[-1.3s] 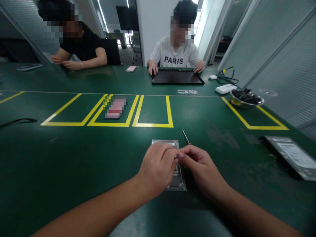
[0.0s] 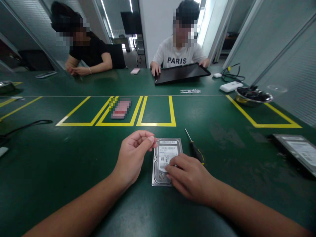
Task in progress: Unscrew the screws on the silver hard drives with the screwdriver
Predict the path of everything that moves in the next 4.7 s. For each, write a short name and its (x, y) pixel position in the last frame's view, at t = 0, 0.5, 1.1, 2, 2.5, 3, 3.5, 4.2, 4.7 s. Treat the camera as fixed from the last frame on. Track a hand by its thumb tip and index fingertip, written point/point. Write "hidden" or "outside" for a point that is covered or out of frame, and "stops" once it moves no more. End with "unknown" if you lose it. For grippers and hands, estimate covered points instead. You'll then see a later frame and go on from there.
black and yellow screwdriver: (195, 147) (195, 147) (195, 147) (195, 147) (195, 147) (195, 147) (191, 140) (193, 139) (192, 126)
small silver screw: (163, 156) (155, 158) stops
left hand: (154, 138)/(152, 137) (156, 153)/(153, 154) (154, 158)/(154, 159) stops
right hand: (171, 176)/(165, 171) (171, 176)/(164, 170) (170, 176)/(163, 170) (171, 176)/(163, 169) (182, 159)/(181, 159) (193, 154)/(192, 150) (197, 150)/(196, 146) (195, 142)/(195, 138) (210, 118)/(205, 116)

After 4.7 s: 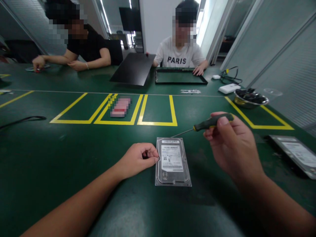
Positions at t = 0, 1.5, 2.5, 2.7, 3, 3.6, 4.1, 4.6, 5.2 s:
black and yellow screwdriver: (203, 125) (164, 134) stops
right hand: (218, 118)/(212, 116) (162, 135)/(162, 130) (165, 140)/(159, 130) (161, 147)/(157, 136) (161, 144)/(157, 135) (160, 148)/(155, 138) (160, 147)/(157, 137) stops

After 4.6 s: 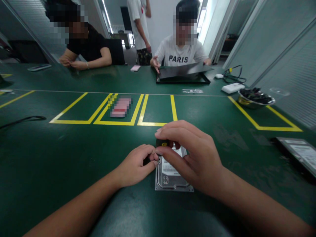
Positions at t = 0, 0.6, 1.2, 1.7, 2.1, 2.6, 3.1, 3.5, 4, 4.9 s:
right hand: (161, 151)/(156, 141) (162, 151)/(156, 139) (161, 151)/(157, 138) (164, 149)/(159, 138) (162, 149)/(159, 139) (163, 151)/(156, 140) (163, 152)/(157, 143) (161, 154)/(154, 141) (160, 155)/(157, 146) (158, 157)/(156, 142)

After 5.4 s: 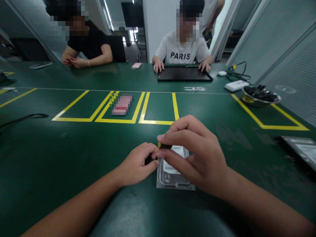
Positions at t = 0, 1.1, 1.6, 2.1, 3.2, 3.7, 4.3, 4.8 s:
right hand: (161, 154)/(158, 139) (167, 152)/(158, 141) (163, 155)/(158, 142) (165, 153)/(159, 142) (165, 151)/(158, 141) (169, 148)/(156, 138) (167, 148)/(154, 134) (166, 148)/(154, 134)

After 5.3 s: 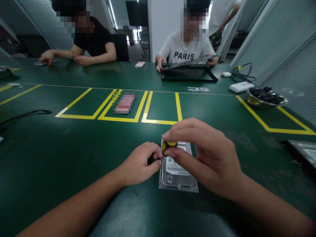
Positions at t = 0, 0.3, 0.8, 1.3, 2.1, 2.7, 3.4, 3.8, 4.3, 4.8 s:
black and yellow screwdriver: (167, 146) (167, 145) (167, 145) (167, 145) (186, 141) (217, 147) (217, 147) (215, 146) (214, 148) (216, 149)
left hand: (159, 161)/(161, 159) (159, 161)/(162, 157) (159, 161)/(160, 160) (159, 161)/(161, 159) (158, 161)/(158, 159) (158, 162)/(159, 160) (163, 158)/(162, 158) (188, 171)/(187, 172) (183, 172)/(187, 167) (186, 197)/(189, 164)
right hand: (171, 151)/(163, 141) (173, 149)/(163, 138) (177, 147)/(162, 138) (173, 149)/(163, 138) (177, 149)/(173, 137) (229, 161)/(213, 152) (224, 159)/(211, 148) (226, 160)/(211, 149) (227, 160)/(211, 153) (249, 160)/(241, 154)

